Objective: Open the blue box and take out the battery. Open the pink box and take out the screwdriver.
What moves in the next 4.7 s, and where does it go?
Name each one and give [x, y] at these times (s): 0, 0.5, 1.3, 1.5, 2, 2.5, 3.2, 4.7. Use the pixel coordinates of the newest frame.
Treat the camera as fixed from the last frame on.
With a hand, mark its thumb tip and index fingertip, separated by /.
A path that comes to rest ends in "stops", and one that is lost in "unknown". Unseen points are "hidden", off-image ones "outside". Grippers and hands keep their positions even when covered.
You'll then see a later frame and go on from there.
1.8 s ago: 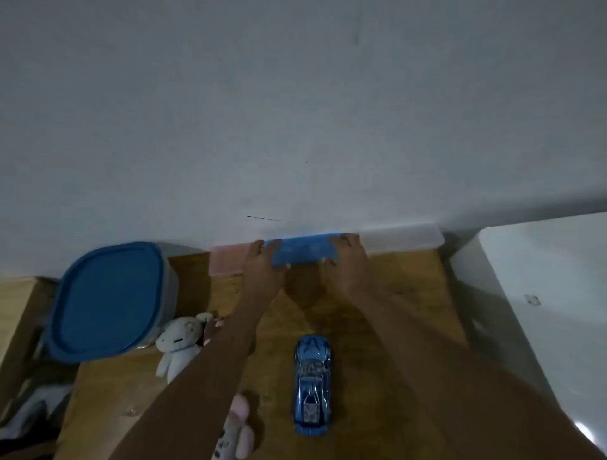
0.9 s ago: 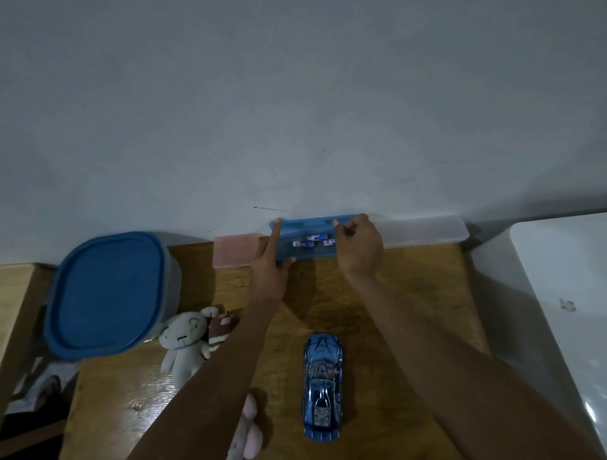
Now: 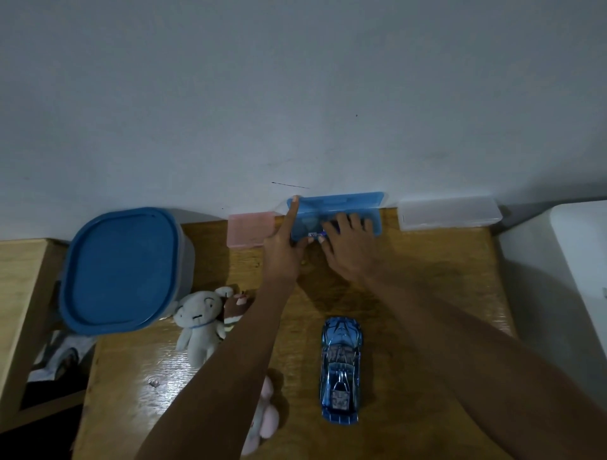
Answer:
three blue and white batteries: [318, 235] [325, 231] [339, 258] [340, 257] [353, 260] stops
left hand: [304, 240]/[290, 197] [304, 239]/[291, 195] [306, 237]/[293, 196] [306, 237]/[292, 196] [305, 240]/[291, 200] [309, 238]/[301, 221] [243, 245]/[236, 222] [238, 243]/[211, 203]
right hand: [323, 238]/[330, 226] [324, 231]/[332, 227] [341, 262]/[346, 252] [340, 261]/[346, 252] [368, 212]/[375, 200] [362, 234]/[371, 219] [259, 243]/[265, 222] [260, 234]/[258, 230]

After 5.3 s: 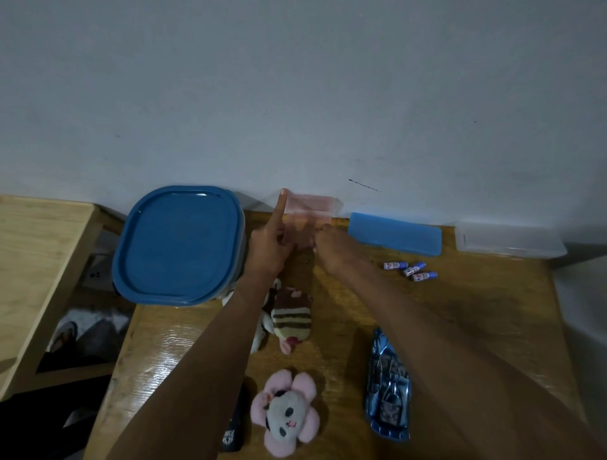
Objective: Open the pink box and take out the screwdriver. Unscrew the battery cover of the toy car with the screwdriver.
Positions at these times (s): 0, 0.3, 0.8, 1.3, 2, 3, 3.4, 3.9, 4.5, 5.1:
blue toy car: [389, 385] [389, 385] [389, 385] [389, 385] [389, 385] [389, 385] [389, 385] [391, 367] [395, 373] [423, 411]
small black screwdriver: hidden [310, 239] [305, 241] [315, 234] [330, 225] [341, 237] [416, 302] [468, 382] [490, 369] [495, 386]
left hand: [292, 236]/[279, 190] [294, 236]/[279, 192] [295, 229]/[278, 192] [290, 236]/[279, 192] [288, 237]/[290, 210] [315, 239]/[308, 217] [385, 335]/[384, 299] [416, 394]/[405, 331] [417, 390]/[417, 334] [437, 420]/[449, 392]
right hand: [318, 250]/[313, 247] [316, 244]/[312, 247] [303, 236]/[309, 244] [304, 220]/[306, 237] [329, 223]/[325, 220] [341, 237]/[342, 230] [415, 306]/[414, 308] [463, 390]/[465, 392] [486, 376]/[486, 374] [508, 381]/[521, 381]

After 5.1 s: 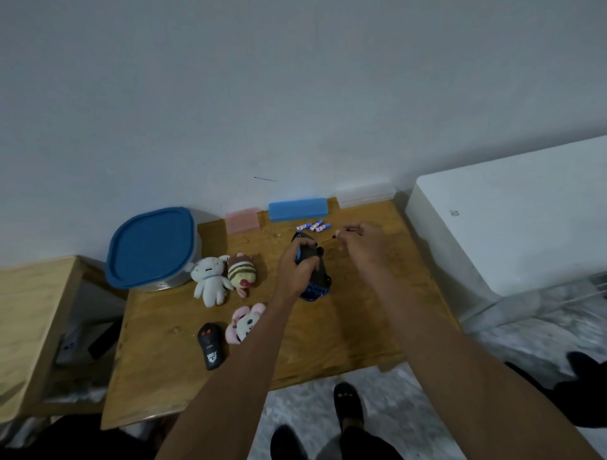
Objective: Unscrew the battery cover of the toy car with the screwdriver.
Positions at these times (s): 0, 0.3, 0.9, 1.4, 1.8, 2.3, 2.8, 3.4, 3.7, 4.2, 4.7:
blue toy car: [311, 267] [310, 269] [306, 266] [303, 268] [305, 265] [305, 262] [303, 260] [301, 259] [299, 257] [301, 256] [306, 251]
small black screwdriver: [335, 236] [331, 236] [319, 233] [315, 234] [315, 231] [313, 228] [308, 224] [308, 221] [305, 220] [306, 219] [310, 214]
left hand: [315, 265]/[316, 248] [316, 269]/[316, 247] [308, 270]/[299, 248] [310, 276]/[297, 251] [310, 272]/[298, 248] [309, 269]/[298, 245] [308, 266]/[295, 243] [306, 264]/[294, 241] [303, 262]/[291, 239] [303, 261]/[292, 237] [309, 257]/[298, 234]
right hand: [339, 231]/[341, 226] [335, 233]/[339, 227] [321, 227]/[325, 224] [317, 228]/[321, 226] [316, 228]/[319, 223] [316, 224]/[316, 216] [307, 217]/[310, 208] [309, 217]/[311, 207] [307, 216]/[307, 204] [306, 213]/[309, 205] [308, 209]/[311, 198]

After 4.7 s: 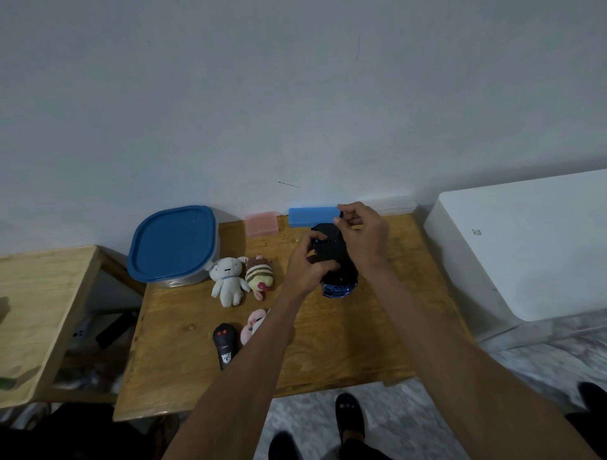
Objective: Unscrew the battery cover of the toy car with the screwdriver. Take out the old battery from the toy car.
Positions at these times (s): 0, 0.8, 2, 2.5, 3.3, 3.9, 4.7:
blue toy car: [333, 260] [337, 257] [323, 282] [316, 281] [314, 280] [316, 282] [318, 271]
small black screwdriver: [340, 224] [349, 218] [369, 292] [370, 296] [371, 303] hidden hidden
black battery cover: hidden hidden [325, 277] [316, 276] [350, 281] [348, 305] [341, 310]
left hand: [335, 266]/[325, 242] [340, 263]/[330, 240] [324, 294]/[315, 270] [321, 294]/[312, 267] [316, 293]/[309, 254] [319, 298]/[310, 258] [332, 297]/[314, 246]
right hand: [338, 219]/[341, 208] [352, 214]/[355, 202] [368, 292]/[368, 289] [321, 268]/[320, 260] [360, 273]/[358, 271] [355, 296]/[352, 294] [327, 255]/[327, 256]

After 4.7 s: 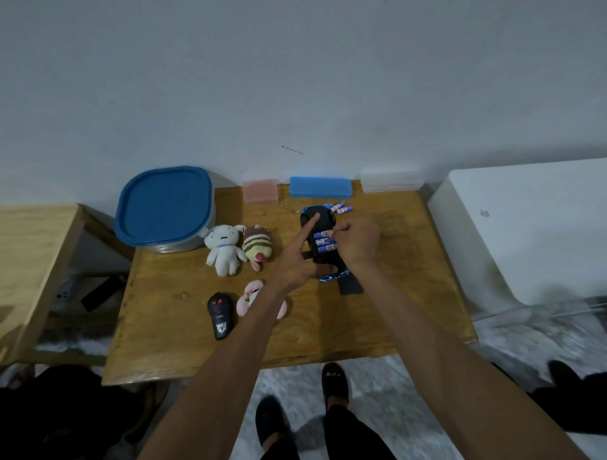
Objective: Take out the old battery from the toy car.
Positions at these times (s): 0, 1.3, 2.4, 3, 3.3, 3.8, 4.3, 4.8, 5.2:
blue toy car: [323, 244] [319, 243] [324, 246] [324, 240] [320, 238] [317, 233] [319, 235] [327, 244] [317, 261]
three blue and white batteries: [325, 241] [321, 241] [327, 245] [327, 246] [327, 244] [327, 238] [339, 231] [380, 221] [379, 241]
left hand: [337, 271]/[321, 217] [328, 271]/[317, 222] [328, 277]/[318, 225] [327, 269]/[316, 217] [329, 267]/[314, 218] [327, 261]/[310, 211] [329, 263]/[315, 213] [329, 273]/[320, 222] [321, 285]/[312, 240]
right hand: [334, 228]/[334, 228] [323, 238]/[321, 237] [319, 247]/[318, 240] [337, 226]/[344, 243] [333, 235]/[335, 238] [326, 230]/[333, 236] [333, 224]/[340, 220] [369, 211]/[365, 214] [367, 240]/[365, 241]

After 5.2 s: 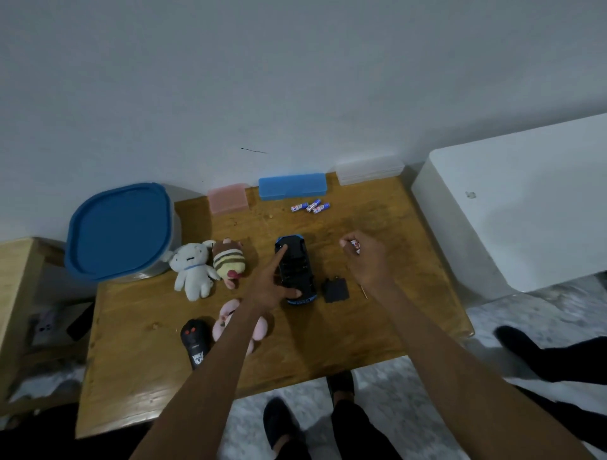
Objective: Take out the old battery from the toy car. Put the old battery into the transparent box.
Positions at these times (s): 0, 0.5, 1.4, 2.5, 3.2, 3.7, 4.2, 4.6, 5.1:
three blue and white batteries: [355, 246] [384, 199] [388, 172] hidden [370, 169] stops
left hand: [300, 298]/[286, 248] [335, 216]/[322, 198] [352, 182]/[345, 159] [348, 183]/[339, 150] [350, 182]/[338, 156] [357, 178]/[349, 168] [350, 178]/[343, 165] [292, 222]/[286, 213] [306, 262]/[282, 233]
right hand: [344, 243]/[341, 245] [374, 190]/[374, 191] [379, 165]/[381, 156] [363, 163]/[367, 168] [373, 167]/[373, 160] [377, 171]/[382, 165] [368, 162]/[369, 157] [310, 216]/[299, 204] [307, 219]/[310, 214]

